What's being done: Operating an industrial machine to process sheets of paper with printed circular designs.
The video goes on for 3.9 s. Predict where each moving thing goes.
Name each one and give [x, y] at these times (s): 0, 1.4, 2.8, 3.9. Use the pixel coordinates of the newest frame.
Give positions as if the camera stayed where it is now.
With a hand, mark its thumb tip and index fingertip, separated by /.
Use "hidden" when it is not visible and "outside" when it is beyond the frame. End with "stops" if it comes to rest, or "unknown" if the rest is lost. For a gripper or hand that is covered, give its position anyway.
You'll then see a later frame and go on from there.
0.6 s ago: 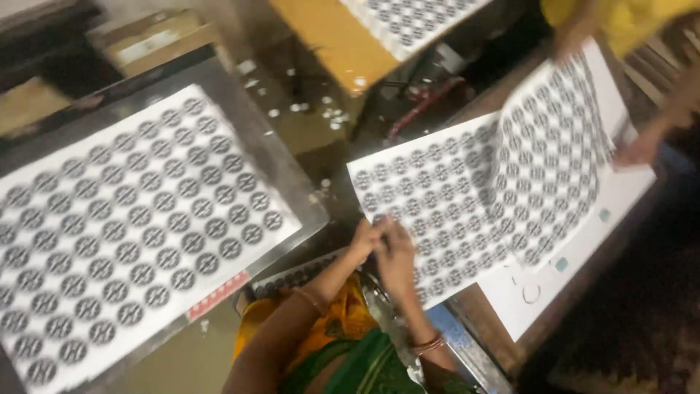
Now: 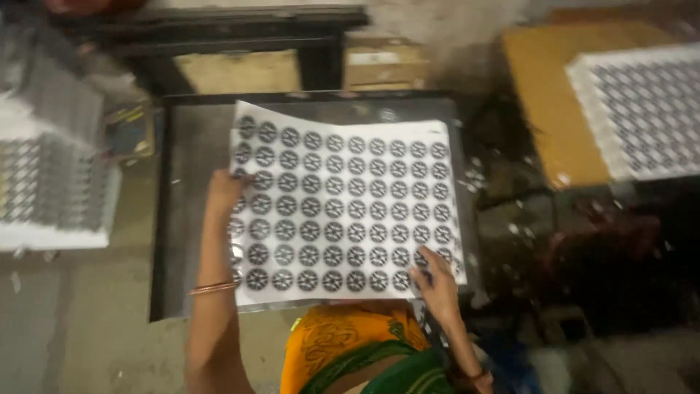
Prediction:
white sheet printed with black circular designs: [345, 210] [345, 192] [347, 214] [390, 183]
left hand: [253, 178]/[248, 172] [453, 245]/[463, 232] [262, 134]/[252, 127] [469, 245]/[468, 226]
right hand: [418, 271]/[425, 252] outside [446, 287]/[480, 240] outside

